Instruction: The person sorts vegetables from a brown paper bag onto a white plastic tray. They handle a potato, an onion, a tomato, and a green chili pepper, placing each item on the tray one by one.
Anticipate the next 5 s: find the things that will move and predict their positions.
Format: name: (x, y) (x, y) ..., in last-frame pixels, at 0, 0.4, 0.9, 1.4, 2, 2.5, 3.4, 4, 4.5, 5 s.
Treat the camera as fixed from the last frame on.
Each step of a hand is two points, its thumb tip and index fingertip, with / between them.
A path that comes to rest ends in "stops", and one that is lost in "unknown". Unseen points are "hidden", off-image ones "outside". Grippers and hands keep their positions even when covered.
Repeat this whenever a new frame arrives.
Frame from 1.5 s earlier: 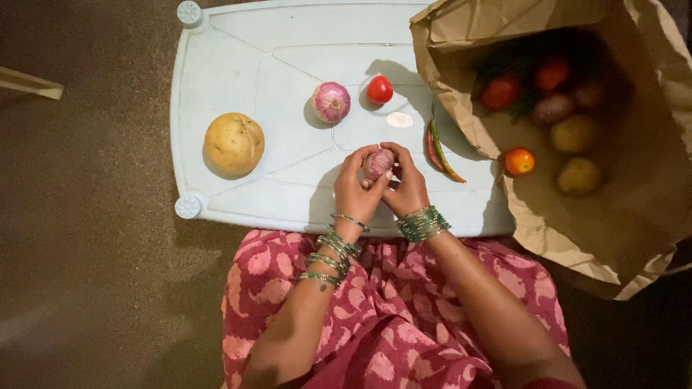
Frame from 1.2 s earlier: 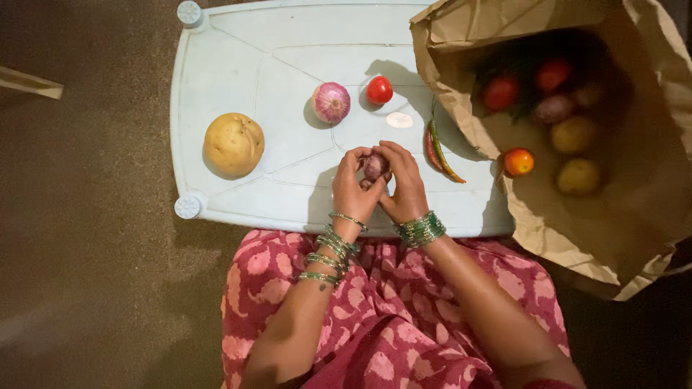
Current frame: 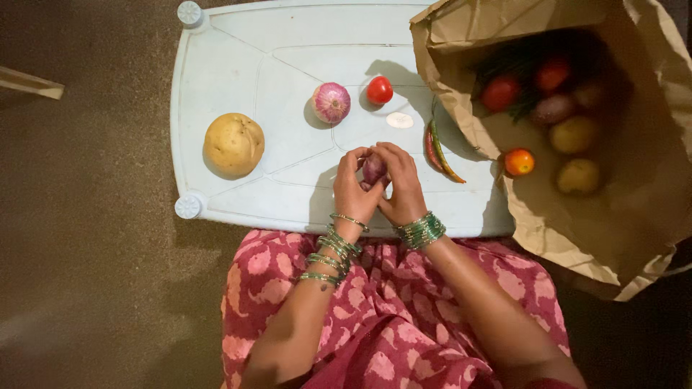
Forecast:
small red onion: (374, 169) (373, 157) (377, 168) (366, 162) (356, 160) (359, 159) (366, 163) (372, 163) stops
left hand: (385, 175)/(369, 152) (376, 160)/(366, 139) (370, 161)/(373, 151) (356, 156)/(363, 145) (343, 158)/(357, 145) (349, 157)/(353, 142) (358, 159)/(362, 142) (380, 170)/(367, 145) (386, 169)/(367, 143) (385, 173)/(369, 146)
right hand: (373, 186)/(376, 148) (371, 183)/(388, 137) (365, 193)/(377, 140) (374, 174)/(372, 142) (368, 188)/(358, 158) (365, 190)/(364, 155) (369, 188)/(373, 148) (376, 180)/(374, 143) (372, 180)/(386, 140) (375, 181)/(384, 137)

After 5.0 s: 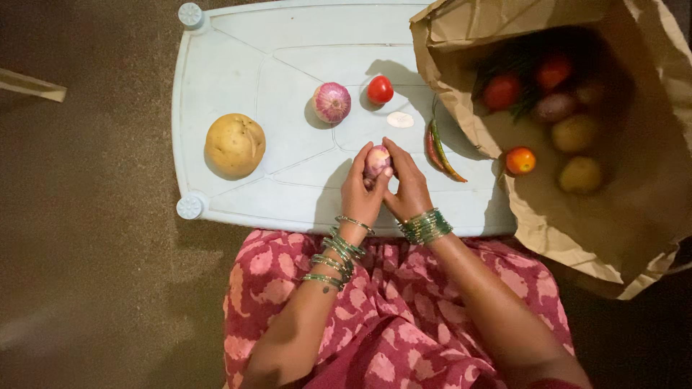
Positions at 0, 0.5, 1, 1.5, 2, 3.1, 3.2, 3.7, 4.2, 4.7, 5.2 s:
small red onion: (377, 162) (373, 164) (371, 165) (368, 170) (371, 165) (395, 176) (393, 178) (389, 186) (382, 181) (396, 177) (384, 173)
left hand: (386, 172)/(370, 146) (384, 173)/(366, 144) (382, 171)/(366, 141) (378, 173)/(366, 141) (382, 171)/(368, 142) (397, 173)/(390, 161) (391, 169)/(388, 161) (369, 161)/(391, 184) (352, 158)/(380, 173) (399, 173)/(390, 162) (362, 160)/(380, 175)
right hand: (376, 181)/(385, 136) (376, 182)/(379, 141) (375, 186)/(373, 149) (375, 188)/(366, 153) (376, 185)/(376, 143) (410, 152)/(389, 162) (407, 151)/(385, 158) (398, 156)/(380, 164) (371, 193)/(373, 161) (419, 148)/(387, 161) (377, 174)/(381, 151)

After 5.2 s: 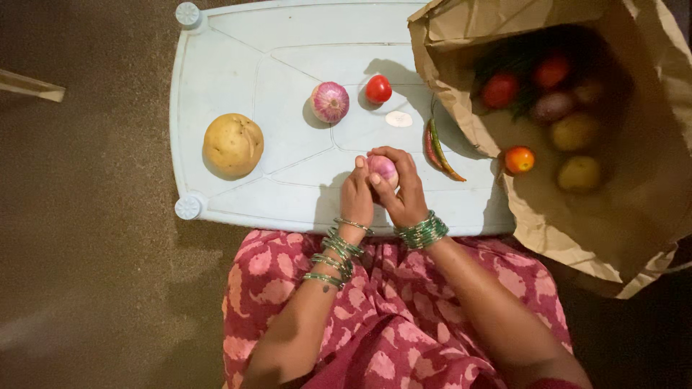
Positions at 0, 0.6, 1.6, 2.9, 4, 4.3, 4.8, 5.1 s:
small red onion: (382, 173) (383, 168) (377, 172) (387, 162) (362, 155) (360, 151) (353, 147) (366, 149)
left hand: (360, 160)/(378, 175) (366, 160)/(370, 153) (351, 155)/(369, 152) (375, 159)/(375, 143) (364, 154)/(358, 139) (372, 155)/(355, 132) (365, 153)/(343, 127) (382, 162)/(359, 130)
right hand: (374, 175)/(378, 151) (376, 171)/(378, 151) (369, 168)/(367, 156) (388, 150)/(383, 143) (375, 156)/(365, 136) (360, 168)/(361, 132) (361, 177)/(366, 133) (358, 168)/(372, 126)

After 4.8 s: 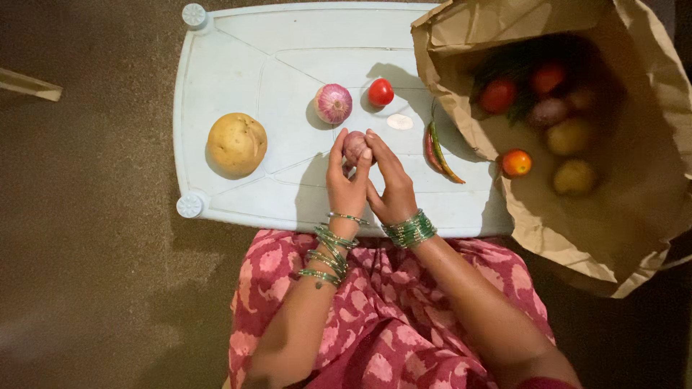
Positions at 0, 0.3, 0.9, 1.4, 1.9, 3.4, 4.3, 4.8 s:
small red onion: (357, 148) (370, 151) (367, 151) (365, 159) (369, 157) (325, 143) stops
left hand: (369, 154)/(346, 129) (385, 164)/(363, 132) (381, 158)/(357, 129) (341, 149)/(360, 135) (351, 153)/(356, 137) (337, 160)/(305, 137) (340, 160)/(304, 135) (350, 156)/(331, 131)
right hand: (364, 178)/(371, 134) (361, 169)/(377, 128) (363, 166)/(374, 128) (359, 180)/(368, 142) (374, 153)/(373, 138) (344, 178)/(335, 142) (339, 176)/(335, 142) (349, 170)/(350, 131)

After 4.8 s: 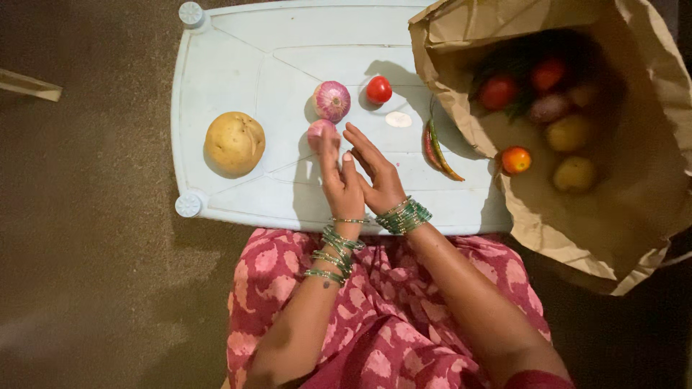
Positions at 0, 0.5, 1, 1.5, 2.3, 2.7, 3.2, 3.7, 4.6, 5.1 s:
bunch of green chili peppers: hidden hidden hidden hidden hidden hidden hidden hidden (418, 147) (393, 176)
left hand: (347, 155)/(328, 129) (381, 159)/(371, 130) (470, 154)/(478, 131) (550, 105)/(551, 109) (569, 103)/(541, 115) (571, 102)/(552, 108) (554, 102)/(549, 112) (573, 96)/(586, 91) (399, 113)/(411, 99) (385, 152)/(391, 132)
right hand: (347, 168)/(347, 129) (386, 160)/(379, 129) (523, 124)/(525, 103) (551, 110)/(528, 112) (557, 105)/(530, 113) (555, 106)/(535, 111) (554, 117)/(551, 113) (583, 104)/(594, 109) (423, 172)/(433, 164) (400, 162)/(394, 165)

